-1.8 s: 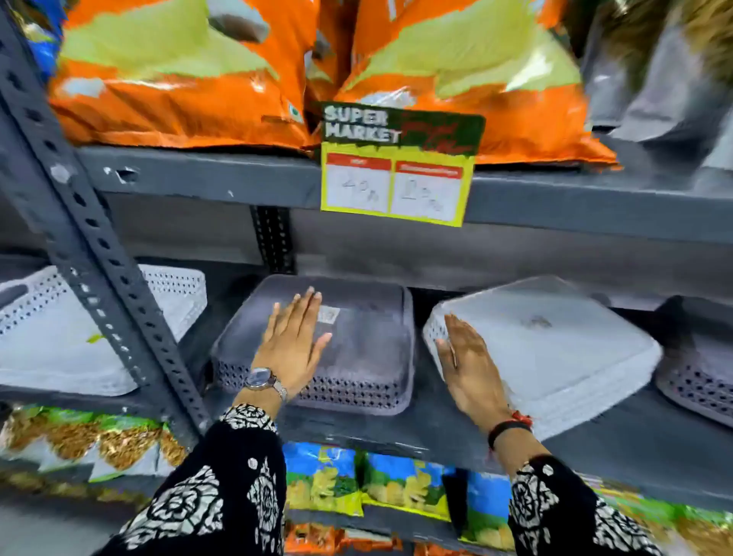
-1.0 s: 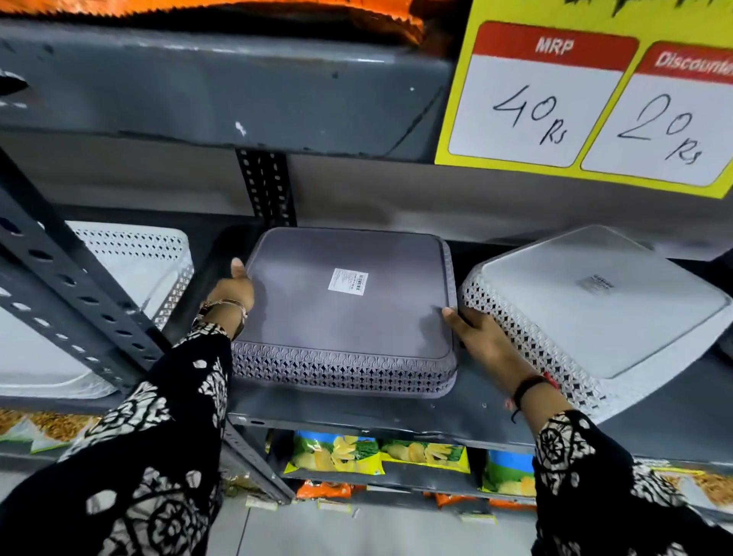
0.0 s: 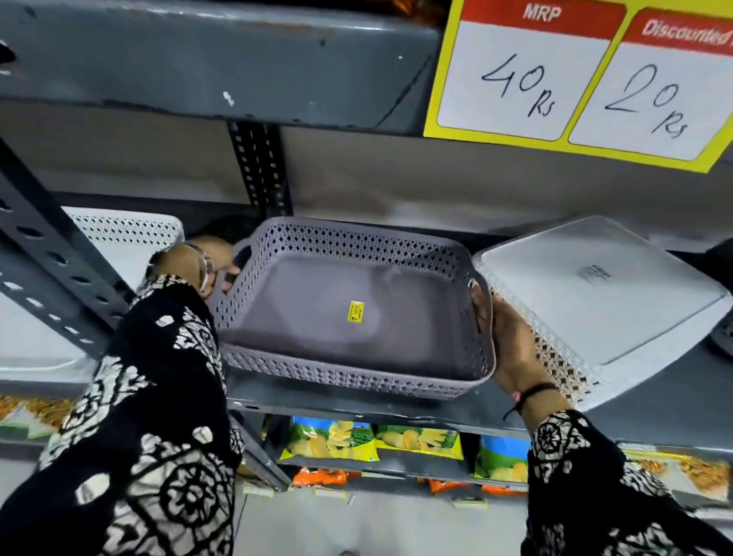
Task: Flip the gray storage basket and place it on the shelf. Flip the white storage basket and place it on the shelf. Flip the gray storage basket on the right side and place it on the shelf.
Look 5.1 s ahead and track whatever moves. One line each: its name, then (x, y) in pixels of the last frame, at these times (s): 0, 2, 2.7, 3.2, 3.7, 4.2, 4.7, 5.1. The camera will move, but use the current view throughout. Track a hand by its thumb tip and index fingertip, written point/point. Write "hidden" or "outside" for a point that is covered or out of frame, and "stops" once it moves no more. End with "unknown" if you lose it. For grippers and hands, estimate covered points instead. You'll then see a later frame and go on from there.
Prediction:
gray perforated plastic basket: (355, 310) (479, 325) stops
white perforated plastic basket: (601, 304) (584, 317) (642, 261) (610, 325) (585, 332) (602, 337) (591, 328) (591, 328)
left hand: (233, 273)/(231, 271) (499, 293)/(473, 306) (526, 227)/(576, 234) (501, 309)/(517, 300) (496, 307)/(479, 287) (554, 278)/(527, 255) outside outside/(726, 270)
right hand: (487, 294)/(461, 291) (708, 270)/(685, 281) outside outside outside/(729, 318) outside outside outside

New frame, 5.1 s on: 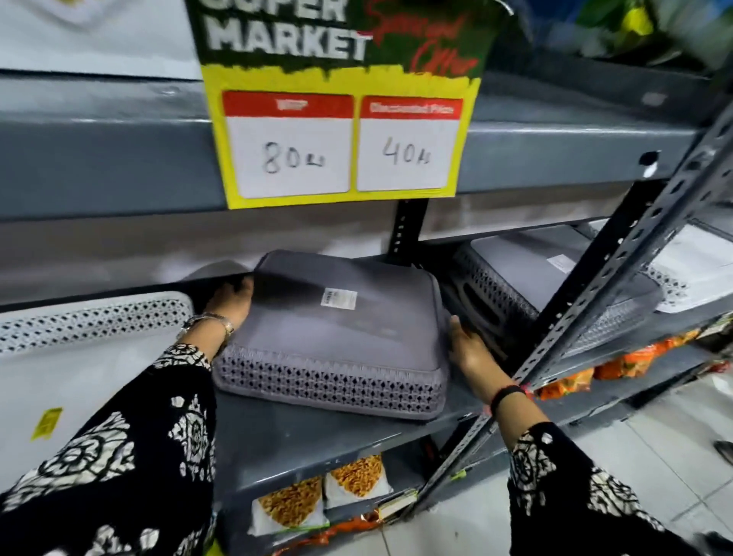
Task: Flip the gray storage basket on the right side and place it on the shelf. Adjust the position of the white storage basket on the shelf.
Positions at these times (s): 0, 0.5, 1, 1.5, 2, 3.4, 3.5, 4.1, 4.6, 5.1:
white perforated plastic basket: (74, 384) (74, 384) (74, 384) (74, 384) (74, 384) (74, 384) (53, 415) (49, 415) (61, 400) (58, 408)
gray perforated plastic basket: (334, 330) (353, 286) (356, 285) (354, 342) (355, 347) (324, 351) stops
left hand: (250, 277)/(235, 289) (219, 269)/(245, 290) (210, 255)/(252, 269) (217, 334)/(231, 333) (228, 356)/(218, 307) outside outside outside outside outside
right hand: (448, 309)/(439, 324) (459, 286)/(459, 274) (485, 232)/(439, 242) (452, 308)/(447, 297) (450, 318)/(447, 302) (191, 363)/(217, 327) (193, 362)/(215, 326) (187, 367)/(188, 329) (199, 357)/(197, 320) (202, 368)/(198, 329)

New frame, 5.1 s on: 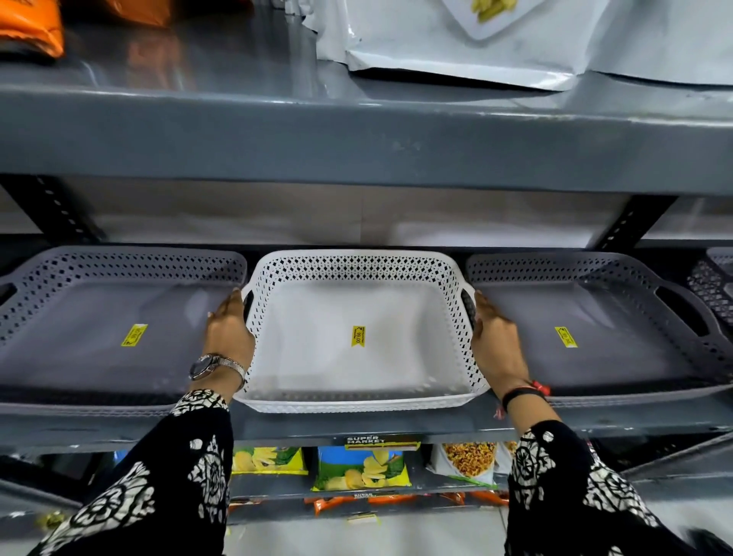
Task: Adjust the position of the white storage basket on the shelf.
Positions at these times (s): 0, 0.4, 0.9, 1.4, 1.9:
right hand: (486, 323)/(477, 291) (492, 332)/(481, 297) stops

